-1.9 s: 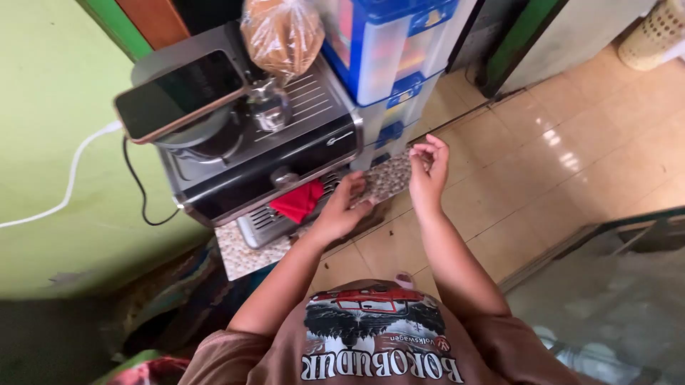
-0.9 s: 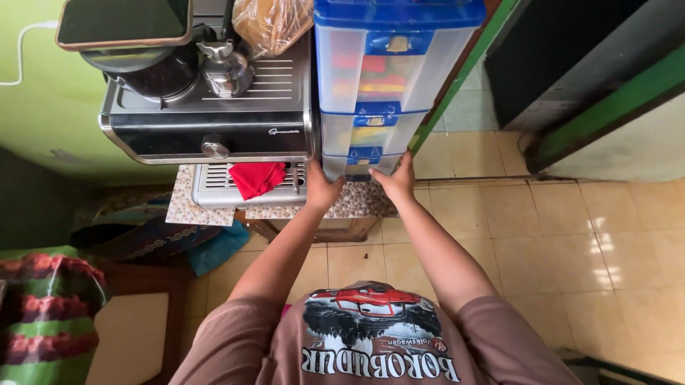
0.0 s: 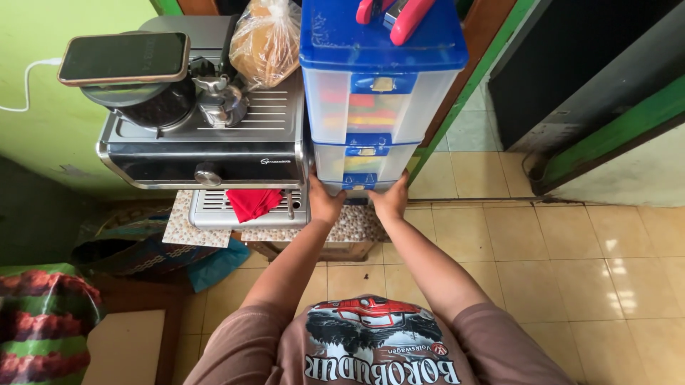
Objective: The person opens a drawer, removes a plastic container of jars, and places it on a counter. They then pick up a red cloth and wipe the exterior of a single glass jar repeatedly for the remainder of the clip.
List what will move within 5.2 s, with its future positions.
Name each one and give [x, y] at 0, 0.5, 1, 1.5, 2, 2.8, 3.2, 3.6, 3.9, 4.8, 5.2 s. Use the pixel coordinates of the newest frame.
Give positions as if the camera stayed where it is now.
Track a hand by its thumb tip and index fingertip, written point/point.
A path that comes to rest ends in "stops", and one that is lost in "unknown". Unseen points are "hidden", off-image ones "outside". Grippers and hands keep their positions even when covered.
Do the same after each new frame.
clear plastic drawer with blue latch holding jars: [359, 187] [360, 188] [363, 185] [365, 186] [366, 183] [368, 186] [368, 188] [365, 197] [366, 198] [353, 218] [273, 246]
left hand: [347, 189]/[315, 163] [346, 192]/[313, 168] [350, 198]/[313, 165] [351, 206]/[318, 172] [349, 202]/[322, 169] [343, 170]/[326, 157] [340, 178]/[332, 155] [336, 197]/[331, 173] [337, 199]/[332, 175] [327, 224]/[319, 195] [244, 263]/[235, 230]
right hand: [366, 190]/[401, 168] [368, 188]/[406, 164] [374, 198]/[412, 169] [403, 170]/[418, 156] [392, 177]/[396, 163] [398, 200]/[397, 180] [392, 197]/[393, 180] [390, 180]/[404, 148] [393, 177]/[404, 144] [377, 202]/[393, 157] [304, 221]/[312, 171]

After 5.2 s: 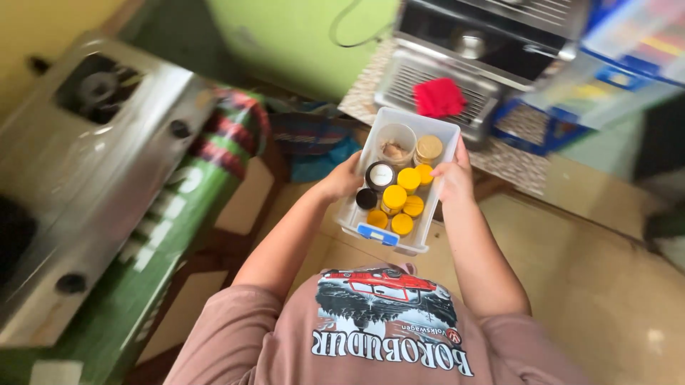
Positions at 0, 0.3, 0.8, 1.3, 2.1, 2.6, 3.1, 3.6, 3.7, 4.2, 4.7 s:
clear plastic drawer with blue latch holding jars: [399, 180] [323, 169] [152, 133] [63, 113] [84, 117] [69, 126] stops
clear plastic cup with brown contents: [396, 144] [396, 144] [396, 144] [396, 144] [396, 144] [396, 144] [236, 116] [13, 77] outside outside outside
left hand: [363, 183]/[365, 152] [285, 174]/[284, 161] [139, 179]/[95, 192] [71, 175]/[9, 181] [60, 171]/[10, 157] [94, 109]/[51, 89] [110, 105]/[82, 98] [49, 87]/outside [34, 95]/outside outside outside
right hand: [430, 172]/[460, 129] [354, 158]/[377, 114] [203, 122]/[232, 81] [102, 63]/[121, 48] [123, 75]/[130, 61] [82, 77]/[58, 53] [86, 82]/[64, 66] [14, 48]/outside outside outside outside

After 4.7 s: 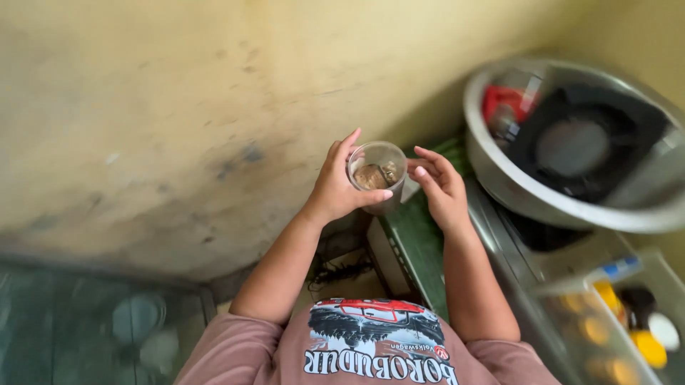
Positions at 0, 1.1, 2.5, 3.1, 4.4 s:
clear plastic cup with brown contents: [377, 170] outside outside outside outside
left hand: [388, 201]/[357, 131] outside outside outside outside
right hand: [417, 170]/[416, 148] outside outside outside [66, 219]/[44, 201]

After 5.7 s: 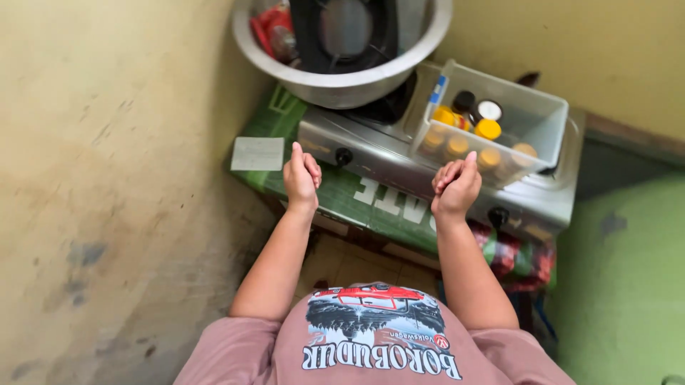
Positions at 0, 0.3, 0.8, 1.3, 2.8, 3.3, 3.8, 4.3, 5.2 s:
left hand: [291, 143]/[315, 173] [357, 146]/[357, 179] [488, 223]/[467, 248] outside outside outside outside outside outside
right hand: [482, 154]/[449, 181] [512, 198]/[478, 225] [620, 381]/[561, 383] outside outside outside outside outside outside

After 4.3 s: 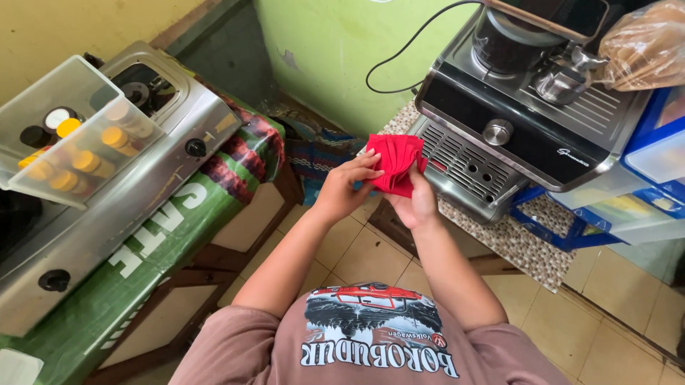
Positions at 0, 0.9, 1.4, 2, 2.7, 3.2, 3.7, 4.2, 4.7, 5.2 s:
red cloth: [395, 163] [424, 158] [410, 171] [410, 171] [408, 152] [400, 171] [390, 167] [412, 159] [370, 151] [381, 155]
left hand: [379, 182]/[380, 173] [409, 181]/[407, 153] [403, 162]/[405, 134] [397, 151]/[392, 147] [390, 156]/[391, 151] [396, 156]/[393, 152] [380, 138]/[375, 132] [389, 163]/[399, 156] [364, 146]/[357, 124] [378, 173]/[369, 134]
right hand: [414, 159]/[396, 155] [435, 165]/[428, 157] [421, 170]/[448, 138] [425, 162]/[431, 152] [435, 138]/[429, 138] [413, 154]/[409, 143] [406, 159]/[407, 140] [419, 140]/[431, 134] [379, 182]/[383, 148] [407, 150]/[396, 146]

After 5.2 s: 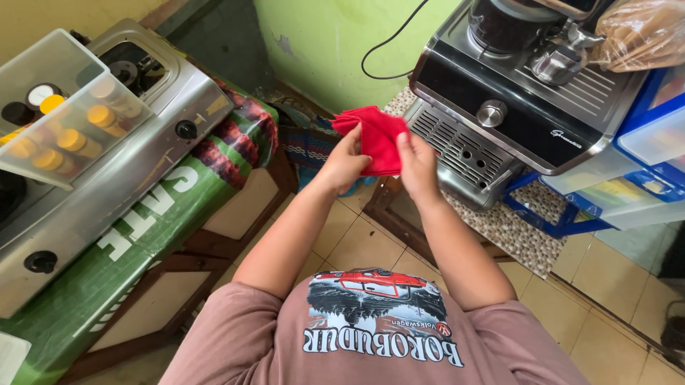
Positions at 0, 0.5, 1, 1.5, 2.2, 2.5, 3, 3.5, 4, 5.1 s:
red cloth: [375, 139] [362, 134] [387, 140] [395, 135] [387, 158] [387, 156] [386, 148] [400, 142] [402, 140] [416, 140]
left hand: [372, 159]/[363, 119] [363, 156]/[370, 119] [361, 165]/[377, 116] [392, 150]/[382, 119] [382, 137]/[381, 139] [375, 135]/[368, 136] [370, 130]/[367, 126] [396, 150]/[402, 112] [391, 156]/[397, 114] [406, 161]/[411, 122]
right hand: [401, 134]/[390, 130] [370, 166]/[359, 145] [426, 127]/[400, 128] [405, 135]/[408, 124] [401, 144]/[401, 138] [404, 142]/[405, 149] [400, 155]/[408, 141] [411, 144]/[421, 126] [417, 142]/[438, 109] [438, 125]/[412, 118]

